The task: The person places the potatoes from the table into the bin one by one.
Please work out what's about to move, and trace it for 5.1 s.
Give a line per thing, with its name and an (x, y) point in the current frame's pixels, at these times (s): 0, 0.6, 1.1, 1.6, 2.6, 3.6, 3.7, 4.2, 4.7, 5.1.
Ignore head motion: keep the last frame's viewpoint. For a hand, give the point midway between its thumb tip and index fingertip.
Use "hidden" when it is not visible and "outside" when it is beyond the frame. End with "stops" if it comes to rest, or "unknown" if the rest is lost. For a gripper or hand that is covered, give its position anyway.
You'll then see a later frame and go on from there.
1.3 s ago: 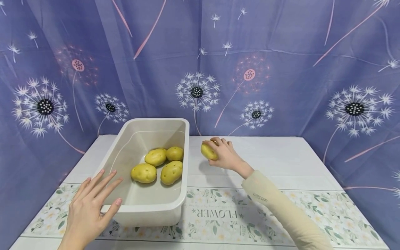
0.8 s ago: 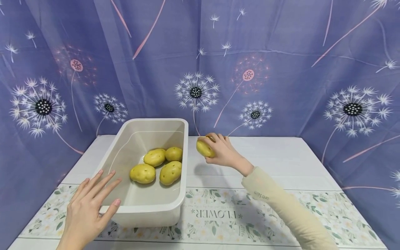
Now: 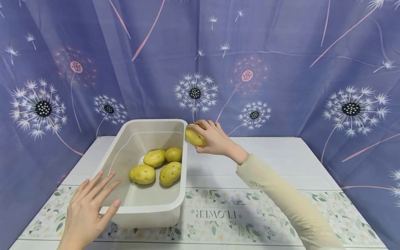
yellow potato: (196, 137) (185, 134) (179, 132) (173, 131) (165, 127) (164, 128) (164, 128) (167, 146) (156, 162) (156, 162)
right hand: (194, 137) (183, 135) (176, 134) (171, 132) (163, 129) (163, 129) (163, 129) (160, 131) (161, 134) (167, 134)

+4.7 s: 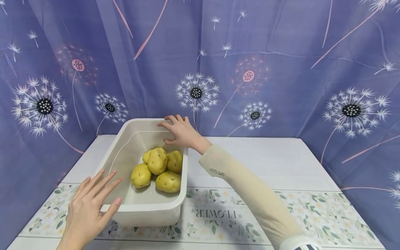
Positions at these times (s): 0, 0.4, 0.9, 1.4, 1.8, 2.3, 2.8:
right hand: (163, 133) (168, 133) (177, 133) (188, 140) (198, 148) (209, 160) (216, 164)

